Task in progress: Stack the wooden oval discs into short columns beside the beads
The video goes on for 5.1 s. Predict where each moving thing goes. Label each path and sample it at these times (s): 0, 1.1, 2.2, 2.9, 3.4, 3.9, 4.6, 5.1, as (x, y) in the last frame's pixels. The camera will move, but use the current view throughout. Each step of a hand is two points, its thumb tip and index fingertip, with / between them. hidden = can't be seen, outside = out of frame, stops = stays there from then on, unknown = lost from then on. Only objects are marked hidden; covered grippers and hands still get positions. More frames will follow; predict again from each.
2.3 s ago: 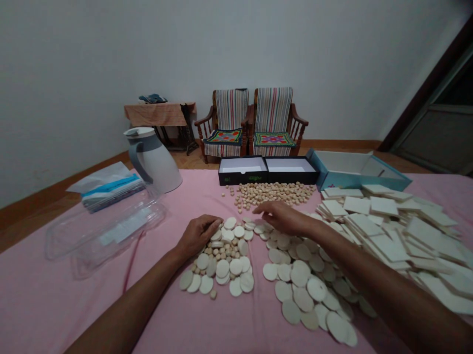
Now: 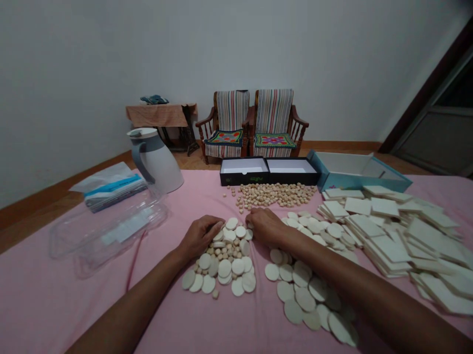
small wooden disc: hidden hidden (250, 215) (257, 203) stops
small wooden disc: hidden hidden (255, 217) (266, 209) stops
left hand: (222, 224)/(226, 225) (221, 224)/(226, 224) (213, 229)/(219, 226) (214, 229)/(219, 226) (234, 245)/(238, 241) (246, 245)/(247, 252) (240, 241)/(245, 233) (252, 265)/(259, 255)
right hand: (254, 226)/(250, 228) (253, 241)/(246, 231) (252, 218)/(246, 213) (255, 250)/(248, 251) (314, 230)/(307, 229) (323, 231)/(315, 232) (319, 236)/(312, 235) (320, 235)/(312, 234)

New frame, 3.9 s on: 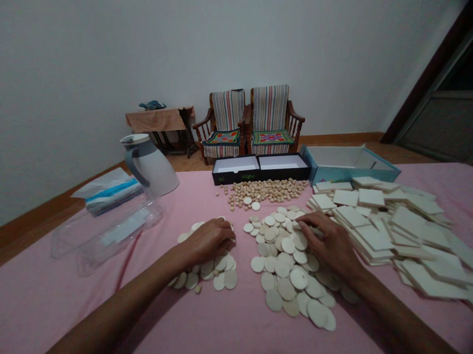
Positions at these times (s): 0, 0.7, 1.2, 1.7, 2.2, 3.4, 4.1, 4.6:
left hand: (232, 241)/(234, 247) (230, 237)/(235, 229) (238, 259)/(245, 249) (246, 250)/(251, 247) (255, 215)/(259, 212) (223, 224)/(226, 218) (223, 223)/(226, 216) (223, 222)/(231, 218)

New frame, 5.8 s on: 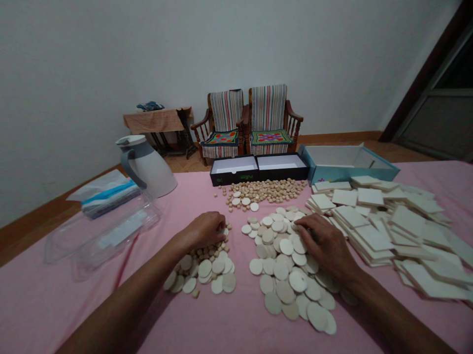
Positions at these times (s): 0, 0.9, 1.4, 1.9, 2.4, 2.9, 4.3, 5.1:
small wooden disc: hidden hidden hidden hidden (225, 233) (241, 226) (245, 230) hidden
left hand: (221, 238)/(223, 231) (231, 206)/(232, 198) (222, 236)/(221, 229) (221, 231)/(223, 225) (220, 237)/(224, 231) (235, 229)/(238, 220) (236, 206)/(235, 202) (253, 214)/(254, 206)

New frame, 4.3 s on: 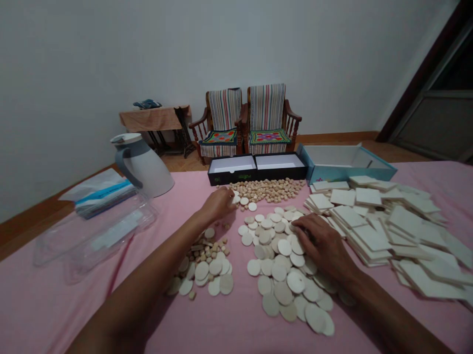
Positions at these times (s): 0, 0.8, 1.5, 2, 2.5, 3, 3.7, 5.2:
left hand: (233, 206)/(233, 202) (250, 214)/(252, 206) (244, 204)/(248, 201) (248, 210)/(255, 209) (250, 212)/(255, 207) (229, 200)/(229, 195) (235, 197)/(237, 194) (237, 203)/(237, 198)

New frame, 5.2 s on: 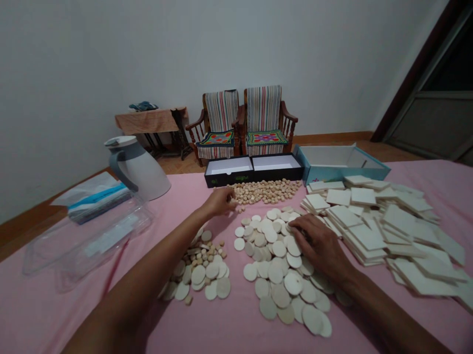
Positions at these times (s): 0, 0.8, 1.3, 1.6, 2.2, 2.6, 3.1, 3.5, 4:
left hand: (234, 204)/(234, 200) (205, 217)/(206, 219) (199, 220)/(202, 221) (200, 223)/(203, 222) (200, 225)/(205, 222) (197, 226)/(205, 221) (196, 227)/(205, 222) (199, 225)/(205, 221) (196, 214)/(197, 214)
right hand: (296, 231)/(289, 229) (258, 247)/(248, 248) (224, 250)/(219, 249) (227, 246)/(223, 246) (220, 250)/(213, 250) (225, 247)/(221, 246) (253, 202)/(249, 201) (250, 203)/(247, 197) (214, 240)/(209, 235)

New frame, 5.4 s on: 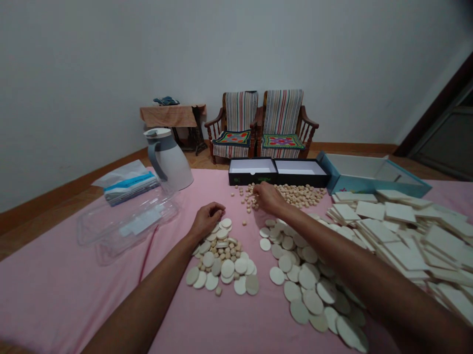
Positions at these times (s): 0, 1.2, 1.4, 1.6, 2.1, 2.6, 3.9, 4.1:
small wooden disc: hidden (226, 225) (226, 225) (226, 225) (230, 226) (283, 237) hidden hidden
small wooden disc: hidden hidden hidden hidden hidden hidden (225, 229) (250, 229)
left hand: (223, 211)/(225, 210) (222, 208)/(222, 207) (222, 208)/(222, 207) (222, 207)/(221, 207) (222, 207)/(222, 207) (222, 220)/(224, 215) (230, 233)/(229, 230) (244, 227)/(247, 219)
right hand: (258, 198)/(254, 196) (249, 224)/(238, 220) (274, 227)/(270, 226) (248, 222)/(237, 216) (235, 231)/(228, 224) (292, 235)/(280, 224) (338, 244)/(329, 241) (338, 244)/(329, 241)

